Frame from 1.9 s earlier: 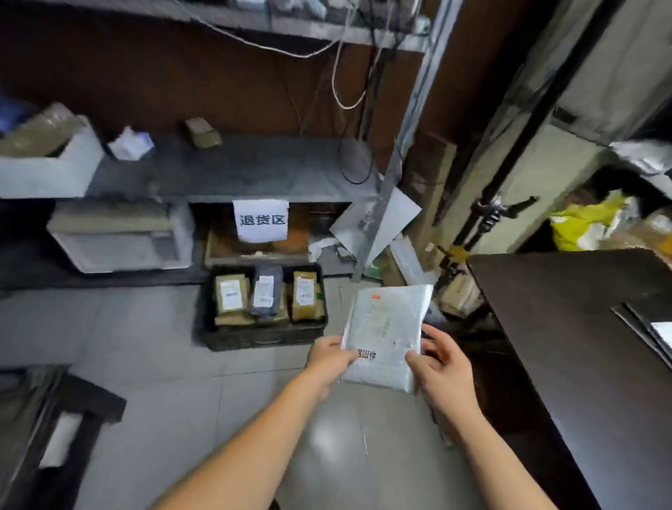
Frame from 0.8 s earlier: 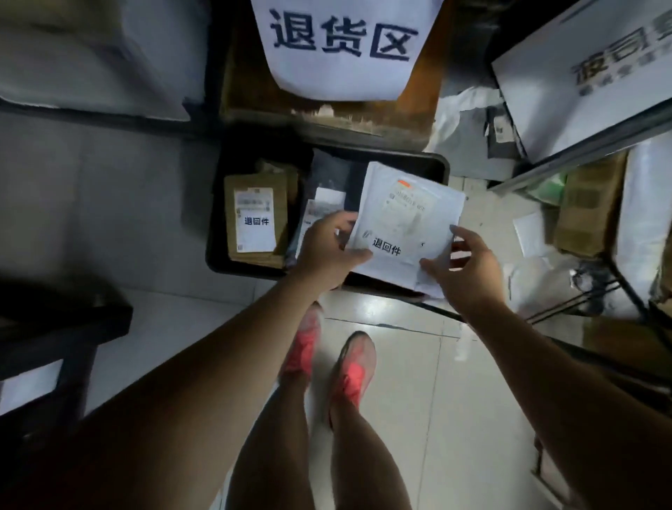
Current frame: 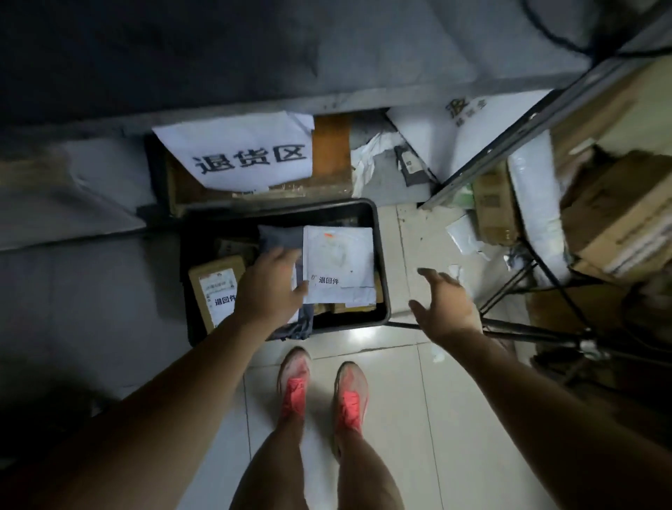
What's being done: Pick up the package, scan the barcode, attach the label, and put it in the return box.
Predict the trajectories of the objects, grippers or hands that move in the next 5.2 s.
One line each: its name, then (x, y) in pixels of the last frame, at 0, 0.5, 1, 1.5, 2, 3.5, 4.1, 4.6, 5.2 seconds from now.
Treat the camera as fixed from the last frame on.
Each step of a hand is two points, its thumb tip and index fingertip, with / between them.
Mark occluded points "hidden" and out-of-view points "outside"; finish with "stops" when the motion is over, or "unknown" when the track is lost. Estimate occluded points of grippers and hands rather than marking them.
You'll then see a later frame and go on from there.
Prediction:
left hand: (307, 279)/(297, 251) outside unknown
right hand: (412, 301)/(420, 268) outside unknown

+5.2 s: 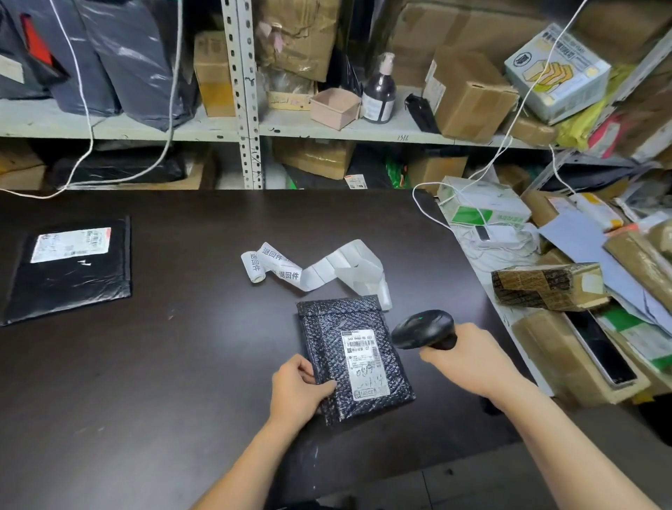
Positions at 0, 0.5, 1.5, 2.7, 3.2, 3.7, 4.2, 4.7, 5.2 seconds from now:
black bubble-wrap mailer: (354, 358) (363, 354) (384, 341) (379, 353) (379, 353) (379, 353) (379, 353) (373, 351) (364, 362)
black barcode scanner: (428, 331) (443, 324) (455, 306) stops
white strip of return labels: (320, 271) (320, 271) (321, 271) (328, 286) (322, 259) stops
small white return sticker: hidden hidden hidden (342, 272) (338, 273) (369, 298) (360, 313) (359, 316) (357, 321)
left hand: (334, 386)/(310, 380) (319, 354)/(309, 369) (325, 339)/(328, 336) (345, 282)/(349, 291) (330, 278)/(330, 283) (370, 295)/(340, 285) (345, 312)/(353, 311) (339, 318)/(327, 316) (322, 383)/(312, 352)
right hand: (427, 349)/(444, 362) (437, 344)/(442, 348) (372, 248)/(378, 246) (367, 300)/(357, 276) (368, 255)/(371, 251) (377, 288)/(384, 276) (374, 313)/(371, 315) (383, 317)/(376, 308) (378, 354)/(385, 321)

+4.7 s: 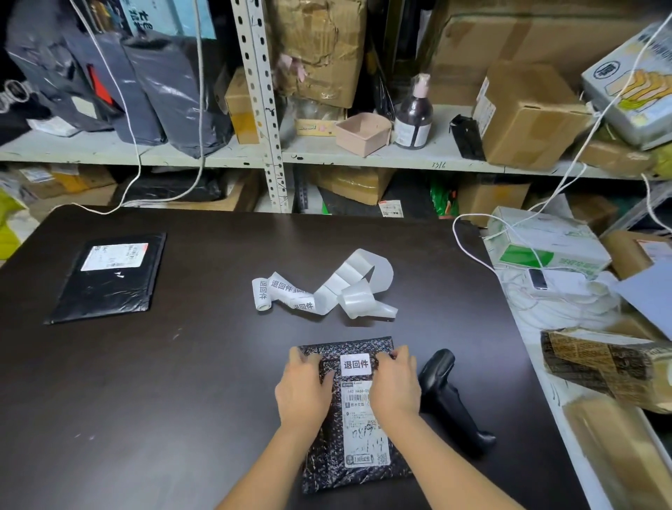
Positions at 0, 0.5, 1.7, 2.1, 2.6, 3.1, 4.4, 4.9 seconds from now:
black bubble-wrap mailer: (355, 414) (340, 427) hidden hidden outside outside hidden hidden
small white return sticker: (356, 365) (350, 372) hidden hidden outside outside hidden hidden
left hand: (331, 365)/(321, 359) (299, 436)/(296, 398) unknown
right hand: (383, 371)/(378, 357) (367, 415)/(385, 376) unknown

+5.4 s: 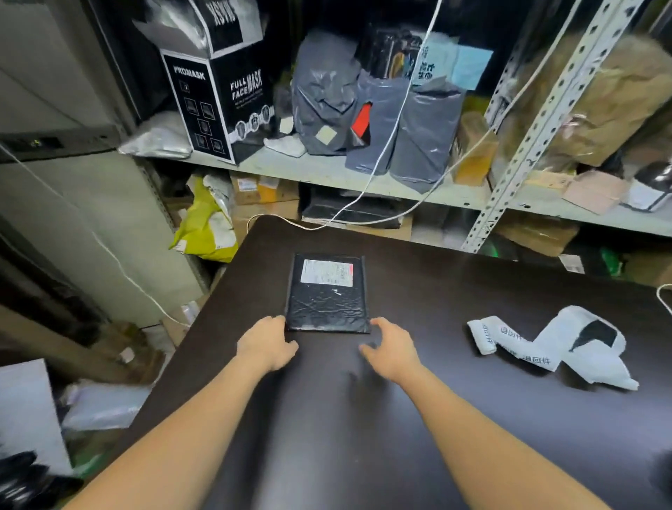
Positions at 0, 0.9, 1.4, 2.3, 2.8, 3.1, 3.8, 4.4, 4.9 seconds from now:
smooth black padded mailer: (328, 293) (391, 326) (547, 454) (596, 503) (600, 505) (607, 508) (604, 505) (607, 497) (618, 501)
white strip of return labels: (551, 345) (551, 345) (551, 345) (551, 345) (551, 345) (551, 345) (551, 345) (553, 345) (588, 361)
left hand: (295, 339)/(285, 324) (368, 346)/(359, 338) (519, 469)/(498, 443) outside/(538, 489) outside/(539, 487) outside/(543, 490) outside/(531, 479) (580, 507)/(536, 476) (581, 482)/(539, 480)
right hand: (362, 345)/(372, 322) (426, 358)/(433, 353) outside outside outside outside outside (629, 336)/(634, 339) (636, 381)/(636, 368)

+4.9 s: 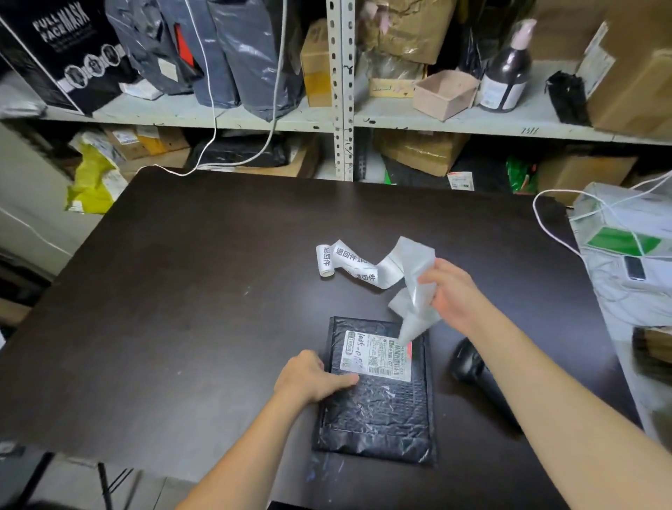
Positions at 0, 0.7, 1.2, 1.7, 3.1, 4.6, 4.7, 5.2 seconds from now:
smooth black padded mailer: (377, 388) (376, 402) (376, 402) (376, 402) (376, 402) (362, 412) (353, 423) outside
white strip of return labels: (391, 271) (383, 313) (386, 313) (386, 311) (396, 273) (393, 281) stops
small white return sticker: hidden hidden hidden hidden (379, 306) (361, 425) (352, 436) outside
left hand: (355, 376)/(322, 377) (387, 341)/(393, 323) (393, 336)/(397, 329) (402, 338)/(406, 329) (360, 307)/(359, 319) (325, 415)/(326, 402) (317, 428)/(313, 406) outside
right hand: (419, 284)/(414, 272) (399, 337)/(387, 331) (406, 342)/(397, 332) (395, 334)/(386, 339) (384, 294)/(400, 288) (400, 415)/(399, 404) (391, 425)/(385, 413) outside

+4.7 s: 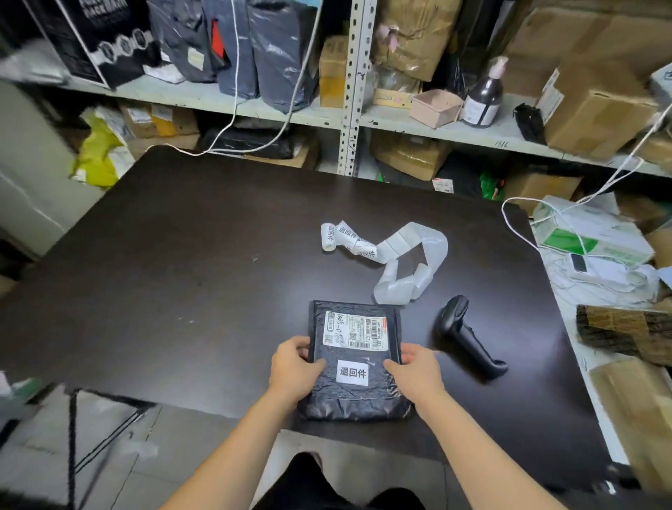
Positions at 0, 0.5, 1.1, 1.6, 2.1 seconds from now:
smooth black padded mailer: (355, 360) outside outside outside outside
small white return sticker: (353, 372) outside outside outside outside
left hand: (323, 365)/(319, 349) outside outside outside outside
right hand: (386, 364)/(382, 354) (201, 506)/(204, 470) outside outside outside

